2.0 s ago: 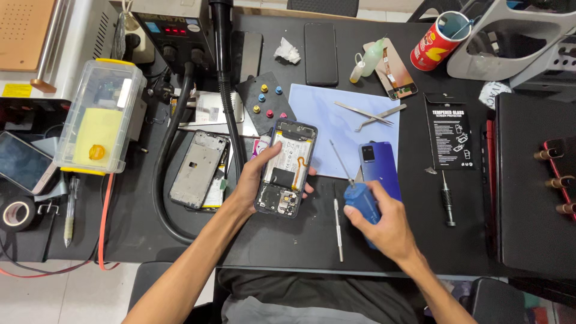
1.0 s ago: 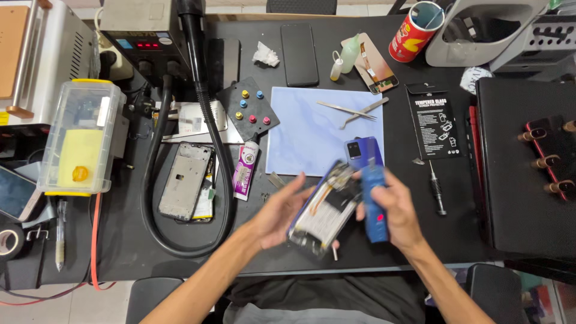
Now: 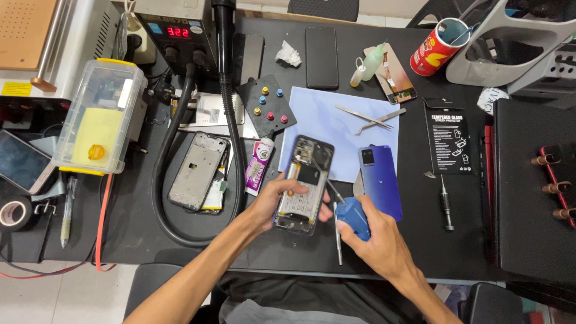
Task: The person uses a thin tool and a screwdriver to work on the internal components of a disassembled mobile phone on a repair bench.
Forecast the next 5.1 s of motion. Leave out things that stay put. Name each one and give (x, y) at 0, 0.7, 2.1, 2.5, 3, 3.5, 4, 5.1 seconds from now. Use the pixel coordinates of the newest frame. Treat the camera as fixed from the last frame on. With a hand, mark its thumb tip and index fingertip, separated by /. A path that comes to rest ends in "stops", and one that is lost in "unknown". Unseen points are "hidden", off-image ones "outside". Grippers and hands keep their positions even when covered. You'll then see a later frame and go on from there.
opened phone with exposed battery: (304, 184) (295, 176) (296, 175) (296, 175) (296, 175) (297, 175) (312, 195) (348, 247)
blue electric tool with thin rod: (354, 218) (333, 226) (324, 228) (323, 228) (321, 231) (321, 229) (355, 227) (378, 240)
left hand: (304, 190)/(325, 185) (316, 178)/(313, 153) (319, 178)/(313, 153) (318, 178)/(312, 154) (318, 179)/(312, 153) (319, 179)/(314, 155) (300, 165)/(328, 186) (323, 201)/(325, 192)
right hand: (340, 224)/(351, 207) (322, 224)/(329, 223) (311, 230)/(323, 225) (311, 230)/(324, 223) (308, 235)/(321, 229) (310, 234)/(321, 226) (354, 216)/(337, 199) (362, 236)/(343, 227)

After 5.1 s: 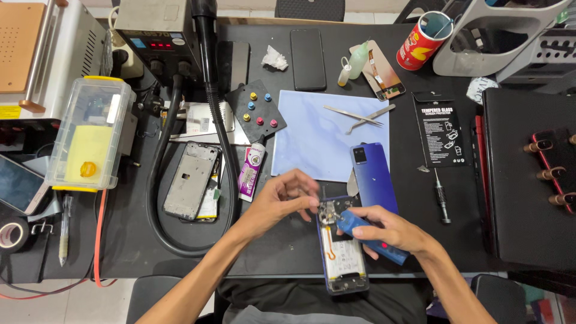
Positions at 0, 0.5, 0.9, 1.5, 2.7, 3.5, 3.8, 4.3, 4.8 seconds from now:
opened phone with exposed battery: (342, 246) (355, 245) (354, 244) (353, 243) (341, 219) (306, 203) (310, 200) stops
blue electric tool with thin rod: (371, 237) (381, 234) (379, 233) (377, 233) (375, 218) (354, 221) (353, 219) (350, 221) (350, 224)
blue phone back cover: (373, 180) (373, 180) (373, 180) (373, 180) (375, 168) (374, 172) stops
left hand: (312, 201)/(315, 192) (313, 208)/(304, 208) (313, 214)/(304, 213) (309, 219)/(294, 215) (296, 175)/(314, 179) (297, 200)/(311, 179) (304, 199)/(313, 179) (303, 199)/(310, 178) (303, 198)/(309, 175)
right hand: (355, 233)/(337, 225) (361, 232)/(348, 230) (362, 233)/(348, 230) (362, 235)/(353, 232) (377, 202)/(351, 207) (342, 230)/(344, 213) (342, 222)/(348, 209) (337, 226)/(348, 212) (338, 231)/(348, 212)

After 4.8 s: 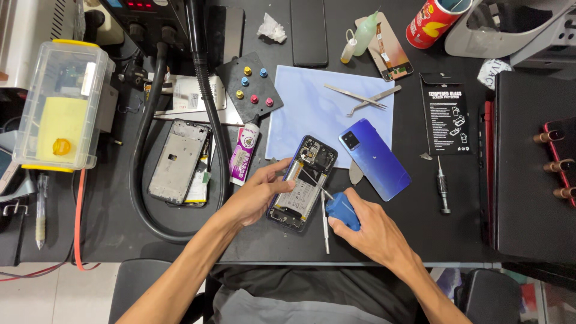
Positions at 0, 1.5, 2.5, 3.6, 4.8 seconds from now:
opened phone with exposed battery: (302, 183) (302, 181) (302, 183) (308, 180) (276, 177)
blue electric tool with thin rod: (345, 212) (345, 210) (345, 213) (368, 209) (372, 207)
left hand: (295, 184)/(303, 159) (295, 183)/(300, 156) (295, 188)/(304, 161) (294, 180)/(289, 170) (271, 155)/(276, 147)
right hand: (331, 220)/(343, 200) (330, 218)/(343, 204) (332, 223)/(341, 205) (357, 201)/(352, 183) (365, 197)/(357, 180)

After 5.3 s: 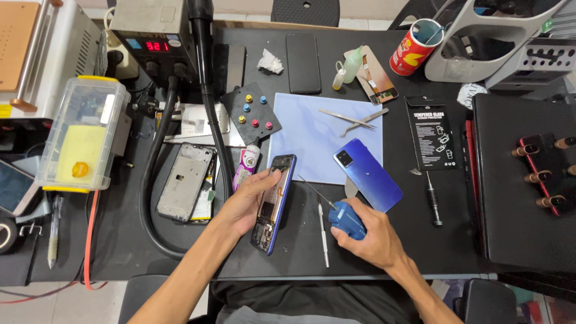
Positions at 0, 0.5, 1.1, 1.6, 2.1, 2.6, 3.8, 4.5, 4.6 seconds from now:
opened phone with exposed battery: (274, 203) (276, 207) (274, 202) (274, 201) (272, 196) (272, 194) (273, 187) (280, 188) (281, 189)
blue electric tool with thin rod: (349, 221) (350, 223) (345, 230) (350, 222) (348, 224) (351, 218) (355, 211) stops
left hand: (278, 172)/(287, 176) (280, 177)/(287, 180) (277, 173)/(283, 178) (280, 174)/(284, 172) (278, 172)/(279, 165) (280, 172)/(270, 159) (272, 172)/(266, 154) (277, 173)/(273, 162) (277, 173)/(272, 162)
right hand: (334, 231)/(340, 207) (338, 234)/(343, 207) (334, 242)/(336, 214) (338, 233)/(344, 206) (338, 236)/(343, 209) (339, 228)/(347, 202) (340, 216)/(354, 191) (341, 214)/(356, 188) (343, 212)/(359, 188)

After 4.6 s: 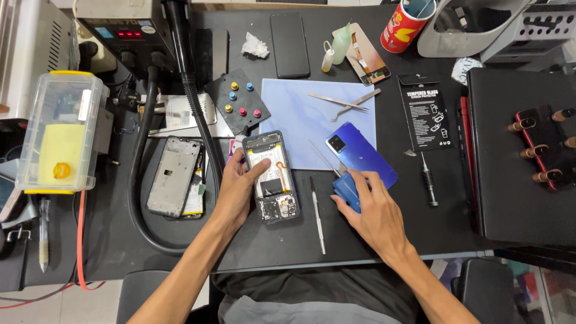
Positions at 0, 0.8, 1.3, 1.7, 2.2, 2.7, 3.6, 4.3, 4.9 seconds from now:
opened phone with exposed battery: (272, 177) (275, 169) (314, 186) (293, 187) (269, 191) (278, 193) (281, 204) stops
blue electric tool with thin rod: (349, 193) (345, 177) stops
black precision screwdriver: (428, 182) (428, 182) (433, 165) (419, 157) (410, 151) (327, 176) (321, 187) (321, 189) (317, 189)
left hand: (267, 161)/(262, 149) (272, 161)/(277, 148) (303, 200)/(300, 167) (277, 178)/(277, 165) (271, 162)/(291, 174) (284, 199)/(290, 138) (291, 205)/(299, 153) stops
right hand: (337, 198)/(352, 173) (420, 161)/(449, 149) (420, 157)/(431, 161) (413, 148)/(415, 152) (398, 148)/(404, 141) (320, 189)/(328, 171) (322, 182)/(338, 193) (318, 188)/(337, 192) (318, 191)/(330, 191)

